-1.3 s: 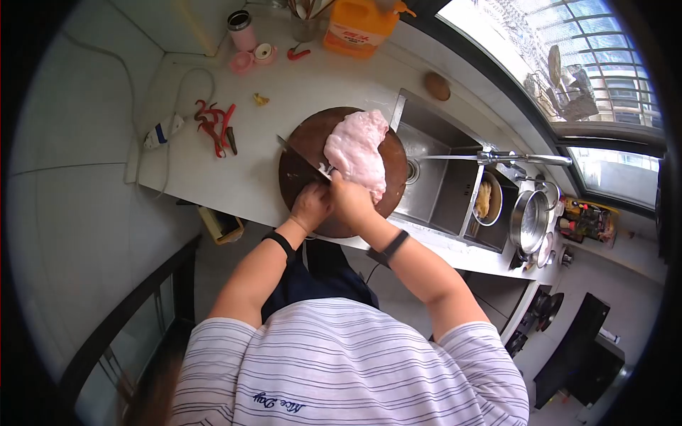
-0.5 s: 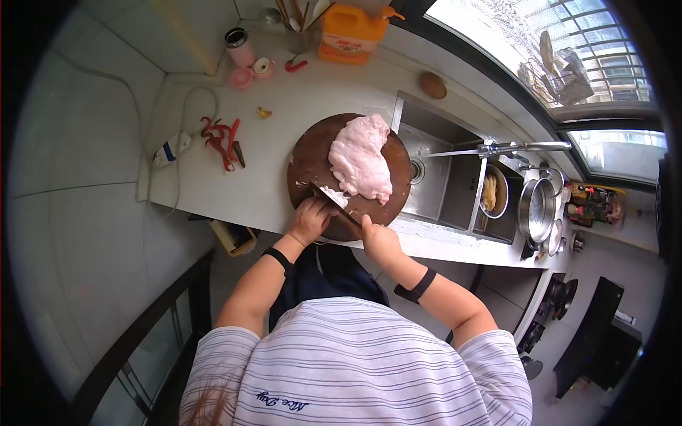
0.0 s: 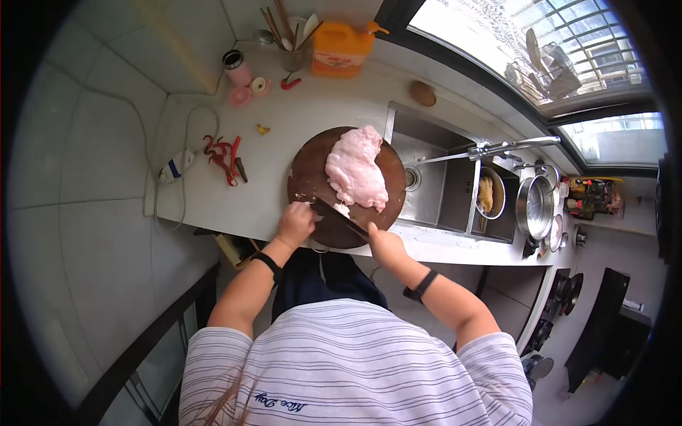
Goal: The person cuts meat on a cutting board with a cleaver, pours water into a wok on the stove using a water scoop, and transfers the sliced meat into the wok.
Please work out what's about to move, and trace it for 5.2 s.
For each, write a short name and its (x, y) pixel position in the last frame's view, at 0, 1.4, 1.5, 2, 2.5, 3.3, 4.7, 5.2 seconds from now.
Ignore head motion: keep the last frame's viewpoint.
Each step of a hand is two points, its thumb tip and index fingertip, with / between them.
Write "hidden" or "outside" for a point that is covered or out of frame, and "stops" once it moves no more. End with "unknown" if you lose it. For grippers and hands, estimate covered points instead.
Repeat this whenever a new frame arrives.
steel cleaver: (341, 218) (432, 285) (436, 293) (480, 310) (509, 333) (531, 337) (545, 218) (545, 207)
handful of meat slices: (341, 210) (343, 212) (346, 213) (328, 215) (535, 243) hidden hidden hidden
left hand: (315, 219)/(314, 215) (337, 211)/(339, 202) (340, 217)/(346, 204) (333, 210)/(333, 206) (530, 245)/(535, 244) (567, 235)/(558, 230) (446, 360)/(440, 356) (508, 256)/(507, 248)
right hand: (370, 237)/(371, 231) (423, 311)/(433, 306) (427, 318)/(434, 314) (469, 331)/(474, 327) (497, 347)/(500, 347) (523, 346)/(520, 349) (547, 234)/(546, 225) (536, 209)/(535, 201)

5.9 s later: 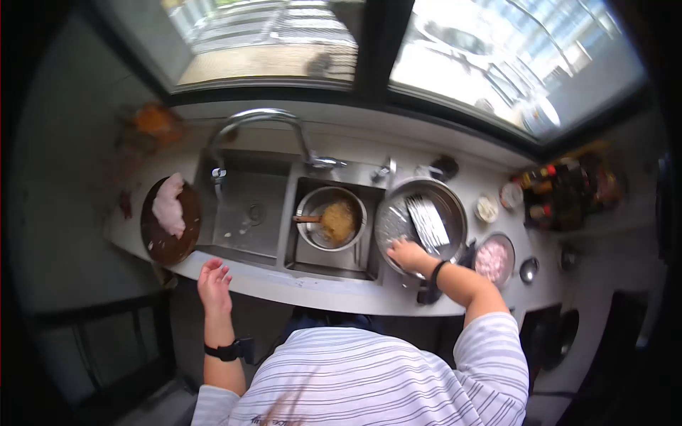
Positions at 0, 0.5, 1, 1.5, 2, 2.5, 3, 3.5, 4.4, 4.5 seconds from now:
left hand: (218, 270)/(215, 260) (182, 264)/(181, 255) (194, 190)/(195, 183) (214, 172)/(217, 175) (237, 205)/(236, 194) (303, 246)/(311, 236) (436, 408)/(443, 411) outside (519, 377)/(525, 371) (514, 382)/(519, 377)
right hand: (397, 258)/(396, 253) (446, 223)/(448, 223) (521, 276)/(524, 276) (378, 229)/(379, 234) (314, 167)/(323, 159) (386, 364)/(394, 357) unknown

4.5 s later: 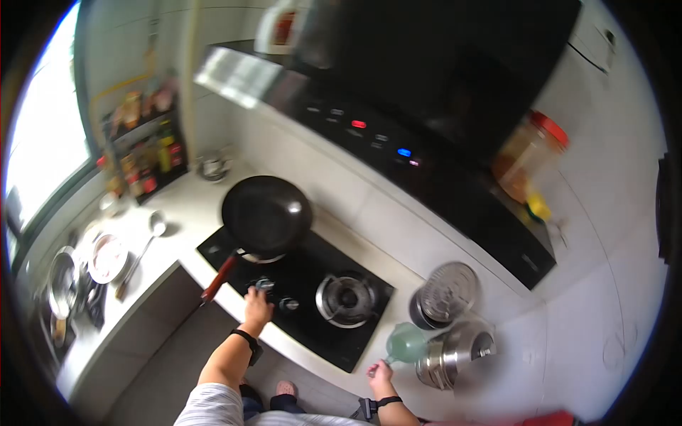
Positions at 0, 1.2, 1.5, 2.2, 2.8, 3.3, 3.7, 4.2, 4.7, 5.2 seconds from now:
green plastic water scoop: (406, 343) (51, 338) (46, 326) (45, 305) (34, 288) (33, 286) (43, 288) (44, 279) (43, 290) (35, 288)
grey cabinet door: (216, 307) (216, 307) (216, 307) (216, 307) (216, 307) (216, 307) (216, 307) (228, 296) (212, 309) hidden
left hand: (269, 306)/(264, 296) (41, 308)/(41, 298) (40, 289)/(41, 279) (53, 283)/(54, 269) (41, 308)/(48, 311) (46, 311)/(49, 313) (51, 317)/(53, 317) (48, 306)/(51, 308) (48, 318)/(48, 317) (46, 316)/(47, 314)
right hand: (377, 360)/(376, 363) (79, 360)/(81, 360) (67, 340)/(71, 340) (61, 331)/(64, 334) (49, 322)/(53, 324) (70, 337)/(72, 337) (230, 319)/(232, 317) (246, 315)/(249, 311) (226, 338)/(216, 331) (63, 321)/(68, 311)

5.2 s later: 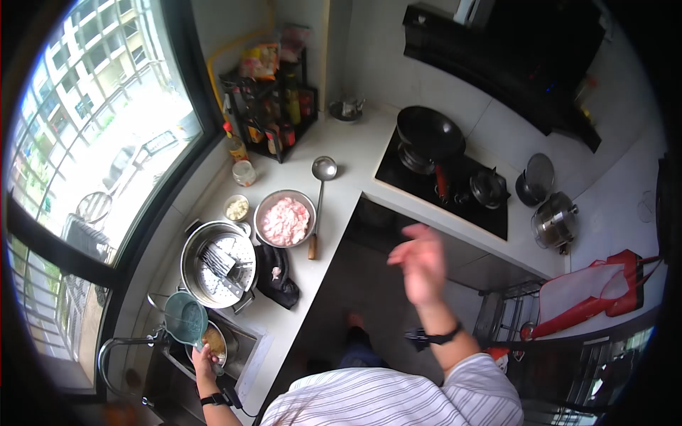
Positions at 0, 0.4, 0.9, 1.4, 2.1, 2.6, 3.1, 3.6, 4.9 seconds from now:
green plastic water scoop: (184, 317) (184, 318) (180, 333) (180, 328) (183, 321) (190, 323) (183, 316) (188, 311) (466, 125)
left hand: (207, 345)/(203, 341) (206, 348)/(203, 343) (204, 363)/(201, 356) (205, 357)/(203, 353) (200, 356)/(205, 355) (179, 308)/(182, 300) (181, 297)/(184, 287) (183, 311)/(183, 299) (340, 245)/(336, 241)

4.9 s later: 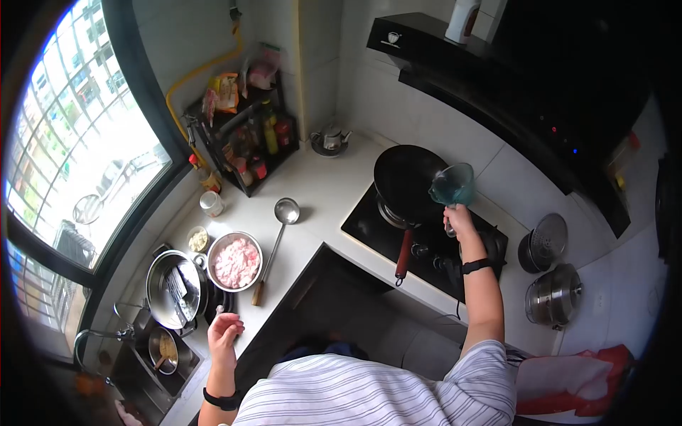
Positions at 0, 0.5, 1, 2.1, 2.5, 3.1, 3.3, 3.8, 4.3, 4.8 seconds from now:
green plastic water scoop: (453, 185) (444, 190) (479, 199) (525, 285) (472, 245) (261, 261) (260, 236) (248, 212) stops
left hand: (236, 324)/(235, 319) (239, 306)/(238, 301) (326, 289)/(334, 282) (426, 257)/(426, 245) (351, 329)/(350, 324) unknown
right hand: (444, 210)/(444, 210) (444, 218)/(447, 215) (466, 241)/(470, 238) (492, 312)/(493, 311) (443, 290)/(441, 282) (271, 294)/(274, 298) (264, 265)/(268, 267) (254, 228)/(257, 232) (210, 298)/(208, 297) (218, 309)/(214, 306)

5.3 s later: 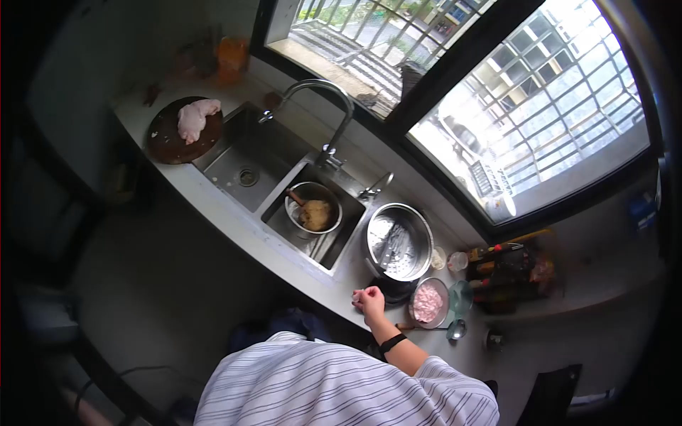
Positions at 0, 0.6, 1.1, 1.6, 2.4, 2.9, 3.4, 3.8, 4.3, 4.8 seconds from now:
steel bowl of sliced meat: (429, 302) (429, 302) (429, 302) (429, 302) (429, 302) (429, 302) (429, 303) (433, 309) (472, 364) (473, 378)
small scrap of meat: (357, 297) (299, 207) (263, 144) hidden hidden hidden hidden hidden hidden hidden
right hand: (361, 289)/(364, 291) (334, 155)/(337, 151) (273, 139)/(271, 137) (287, 138)/(286, 136) (364, 194)/(362, 189) (420, 305)/(437, 292) (441, 299)/(440, 298) (466, 311)/(467, 307) (476, 376)/(484, 369) outside

